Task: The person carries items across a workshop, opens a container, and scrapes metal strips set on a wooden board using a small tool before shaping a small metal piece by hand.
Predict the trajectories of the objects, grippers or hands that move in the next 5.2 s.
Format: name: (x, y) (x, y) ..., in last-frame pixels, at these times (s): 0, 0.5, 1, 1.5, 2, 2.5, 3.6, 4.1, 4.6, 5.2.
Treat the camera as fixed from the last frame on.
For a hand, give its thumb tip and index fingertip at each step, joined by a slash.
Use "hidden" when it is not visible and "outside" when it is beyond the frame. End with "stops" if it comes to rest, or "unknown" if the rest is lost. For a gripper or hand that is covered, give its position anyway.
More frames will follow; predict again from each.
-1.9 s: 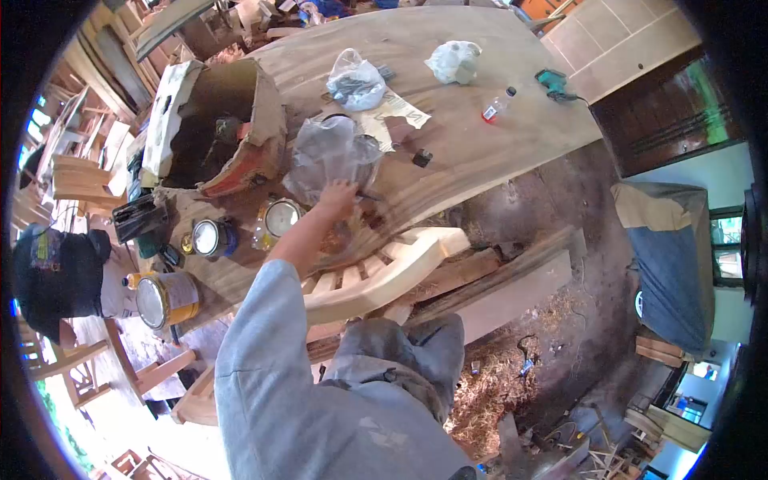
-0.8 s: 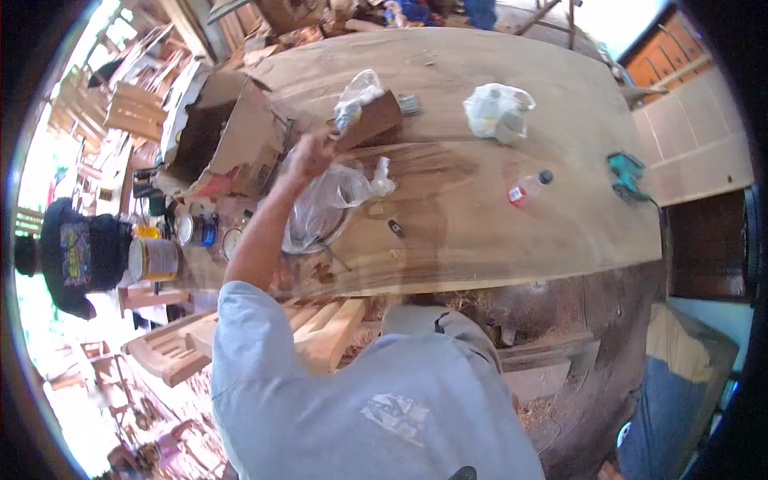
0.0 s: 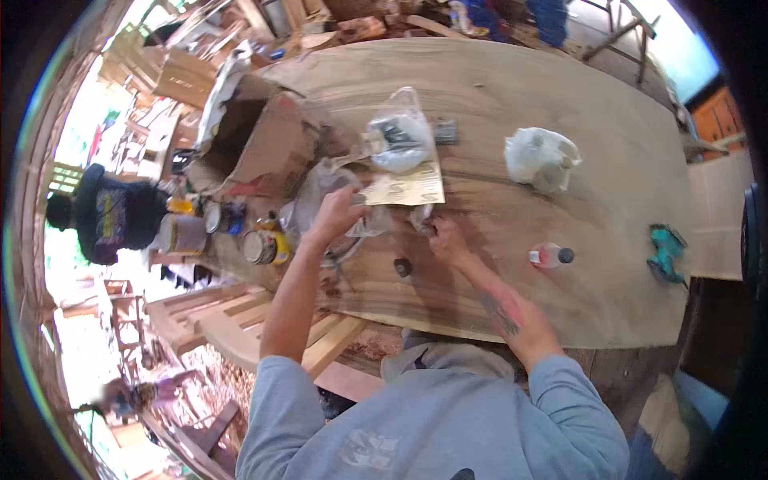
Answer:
small clear plastic bag: (421, 218) (607, 339) (654, 439) (668, 448) (671, 445) (654, 474) outside outside outside outside
torn sandpaper sheet: (406, 184) (524, 246) hidden hidden hidden hidden hidden hidden hidden hidden
left hand: (367, 200)/(359, 183) (601, 335)/(609, 319) (660, 427)/(662, 425) (676, 432)/(676, 433) (672, 441)/(671, 442) (655, 470)/(655, 470) outside outside outside outside
right hand: (426, 230)/(424, 224) (615, 346)/(605, 342) (649, 446)/(650, 441) (659, 460)/(660, 456) (671, 450)/(668, 451) (655, 479)/(651, 479) outside outside outside outside

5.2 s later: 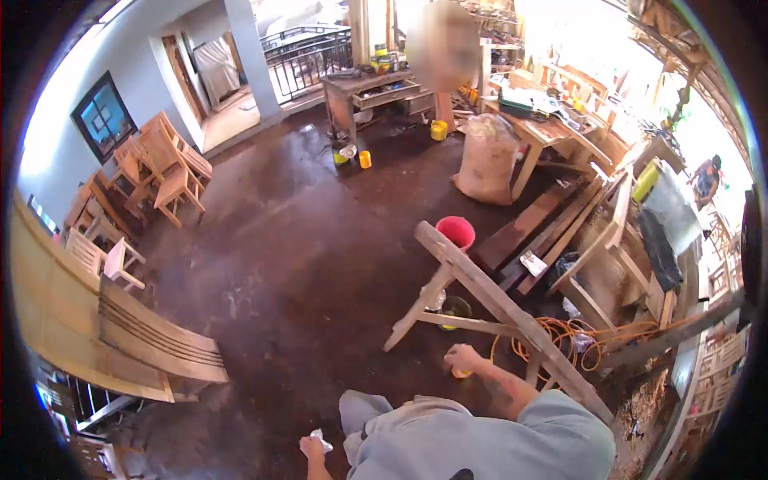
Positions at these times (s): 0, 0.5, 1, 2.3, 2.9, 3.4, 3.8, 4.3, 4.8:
small clear plastic bag: (320, 440) (263, 312) (298, 190) (439, 66) (453, 60) (469, 39) stops
white can with dusty brown top: hidden hidden hidden hidden (489, 43) (489, 43) (490, 42) (504, 46) (515, 57)
left hand: (315, 435)/(314, 437) (263, 301)/(261, 303) (298, 183)/(297, 186) (440, 64)/(439, 65) (452, 57)/(452, 59) (468, 36)/(467, 38) stops
right hand: (446, 354)/(451, 359) (397, 310)/(399, 309) (395, 240)/(397, 245) (479, 89)/(481, 93) (503, 58)/(505, 58) (494, 44)/(498, 44) (489, 40)/(493, 39) (498, 41)/(502, 43) (512, 54)/(517, 53)

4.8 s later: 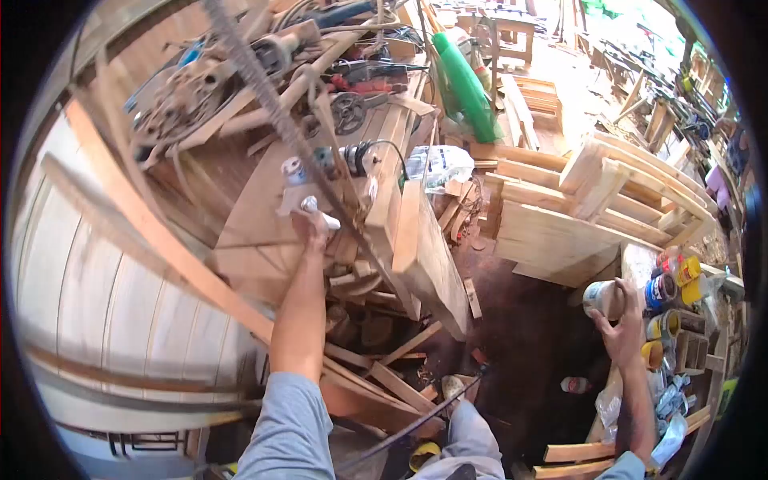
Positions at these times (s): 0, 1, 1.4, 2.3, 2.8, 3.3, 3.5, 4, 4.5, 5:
small clear plastic bag: (319, 212) (314, 259) (336, 297) (423, 426) outside hidden hidden hidden hidden hidden
white jar with blue label: (294, 172) (294, 172) (293, 180) outside hidden hidden hidden hidden hidden hidden
stained white jar lid: (292, 166) (292, 166) (289, 178) outside hidden hidden hidden hidden hidden hidden
left hand: (311, 207)/(304, 210) (297, 234)/(296, 237) (298, 233)/(298, 239) (406, 424)/(413, 406) outside unknown
right hand: (598, 304)/(617, 274) (300, 175)/(291, 158) (289, 177)/(286, 168) outside unknown

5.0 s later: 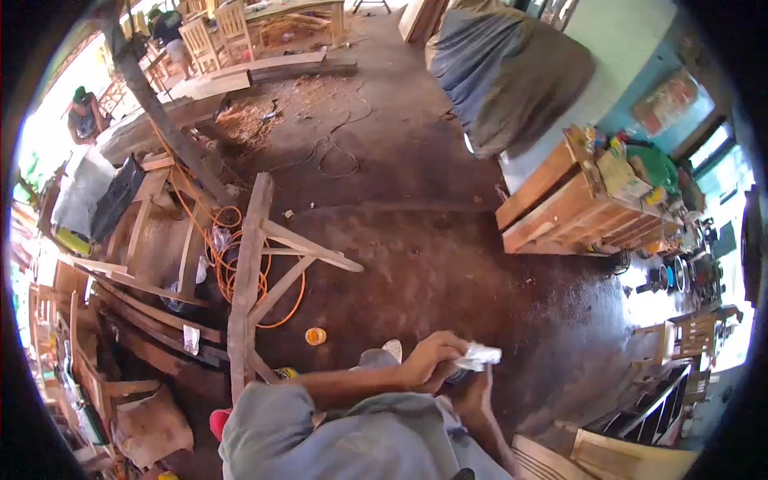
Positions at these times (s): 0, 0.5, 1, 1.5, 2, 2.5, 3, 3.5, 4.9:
small clear plastic bag: (478, 356) (483, 94) (419, 58) (398, 22) (336, 18) (278, 22) (218, 41) (179, 55) (106, 85)
white jar with blue label: (456, 371) (485, 104) (421, 56) (403, 20) (341, 13) (282, 15) (222, 33) (180, 55) (106, 87)
stained white jar lid: hidden hidden (425, 48) (406, 16) (342, 7) (282, 9) (221, 27) (179, 37) hidden
left hand: (455, 356)/(457, 353) (470, 95)/(468, 95) (411, 57)/(412, 61) (392, 22)/(393, 25) (333, 19)/(334, 21) (274, 24)/(275, 26) (217, 42)/(217, 43) (176, 58)/(179, 56) (105, 87)/(106, 86)
right hand: (486, 349)/(459, 342) (485, 100)/(490, 104) (423, 54)/(420, 44) (403, 17)/(404, 17) (348, 8)/(339, 7) (284, 10)/(277, 11) (223, 25)/(219, 31) (182, 37)/(177, 37) (133, 86)/(137, 85)

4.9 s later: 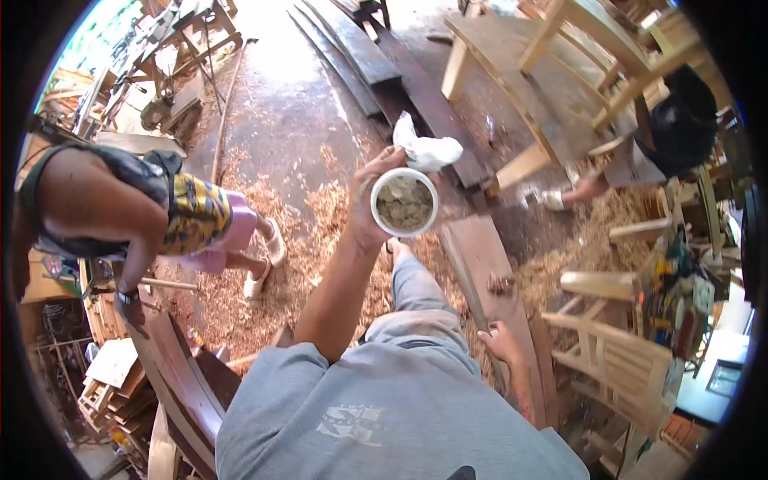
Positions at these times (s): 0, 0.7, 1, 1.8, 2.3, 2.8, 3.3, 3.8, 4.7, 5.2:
small clear plastic bag: (424, 146) (262, 26) (248, 7) outside outside outside outside outside stops
white jar with blue label: (404, 202) (276, 58) (255, 37) outside outside outside outside outside outside outside
stained white jar lid: hidden hidden (440, 151) outside outside outside outside outside outside outside
left hand: (398, 148)/(412, 147) (249, 31)/(258, 28) (234, 11)/(242, 9) outside outside outside outside outside stops
right hand: (479, 330)/(492, 323) (454, 133)/(465, 138) (390, 135)/(400, 146) outside outside outside outside outside outside outside

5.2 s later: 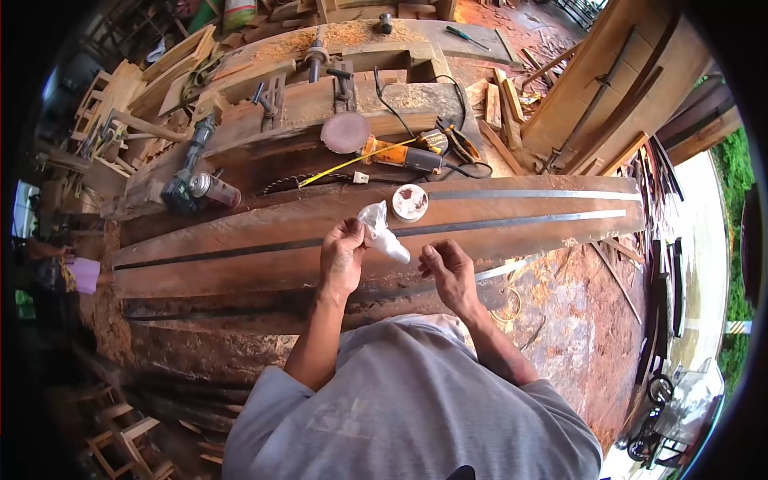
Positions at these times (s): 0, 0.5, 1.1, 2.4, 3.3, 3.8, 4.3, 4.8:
small clear plastic bag: (382, 233) (371, 240) (361, 242) (370, 277) (378, 284) (389, 284) (383, 268) (377, 263)
left hand: (363, 221)/(364, 218) (348, 227)/(352, 229) (347, 228)/(352, 226) (354, 244)/(352, 244) (371, 281)/(370, 281) (376, 286)/(374, 285) (363, 264)/(359, 264) (367, 261)/(354, 246)
right hand: (420, 251)/(421, 244) (391, 248)/(390, 238) (370, 258)/(374, 242) (378, 262)/(380, 258) (386, 273)/(386, 265) (404, 264)/(407, 258) (396, 257)/(410, 240) (395, 262)/(398, 254)

